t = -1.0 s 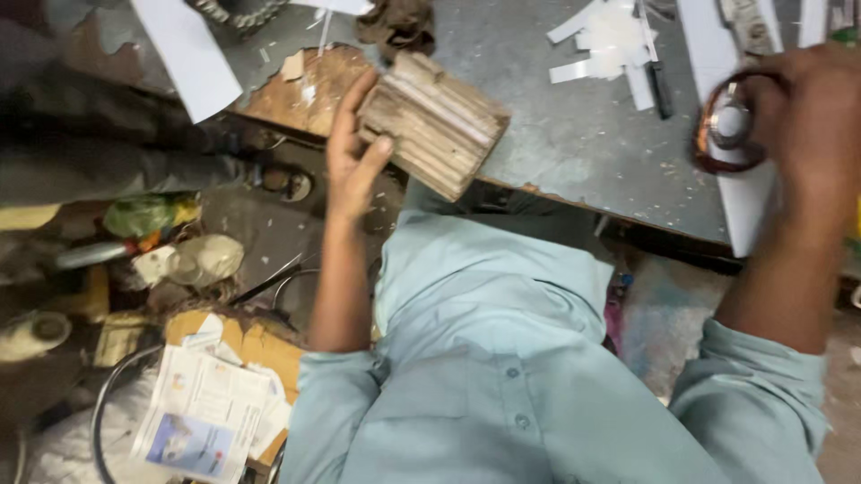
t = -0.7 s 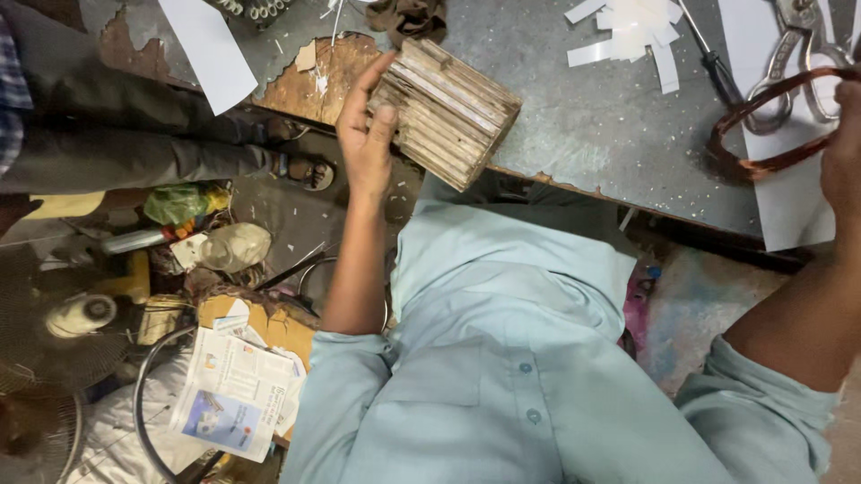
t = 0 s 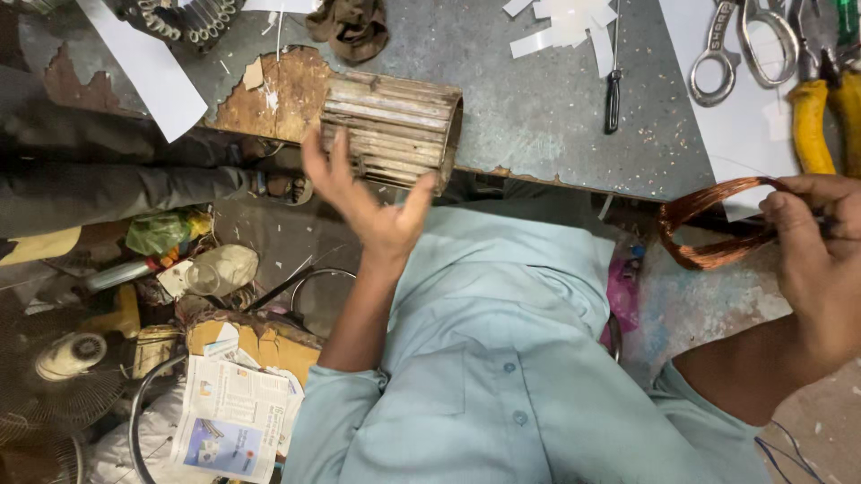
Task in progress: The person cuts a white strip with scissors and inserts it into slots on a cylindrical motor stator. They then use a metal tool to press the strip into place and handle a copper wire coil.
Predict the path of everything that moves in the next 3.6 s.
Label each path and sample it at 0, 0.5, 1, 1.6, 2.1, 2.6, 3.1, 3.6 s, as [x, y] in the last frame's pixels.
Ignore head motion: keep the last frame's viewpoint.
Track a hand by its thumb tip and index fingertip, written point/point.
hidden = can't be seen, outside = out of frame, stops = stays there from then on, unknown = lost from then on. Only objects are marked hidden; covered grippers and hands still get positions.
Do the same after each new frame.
ribbed cylindrical motor housing: [391, 130] [397, 107] stops
copper wire coil: [727, 222] [660, 234] [610, 219] [568, 241] [551, 263] [544, 252] [524, 246] [521, 266]
left hand: [433, 175]/[355, 138] [443, 136]/[397, 109] [452, 157]/[399, 118] [557, 259]/[564, 218] [534, 245]/[539, 259] [511, 221]/[508, 250] [501, 220]/[502, 250] [493, 226]/[489, 255]
right hand: [786, 195]/[793, 188] [712, 208]/[721, 204] [657, 201]/[665, 193] [618, 233]/[632, 219] [609, 256]/[588, 269] [620, 243]/[594, 225] [735, 287]/[740, 260] [557, 301]/[545, 260]

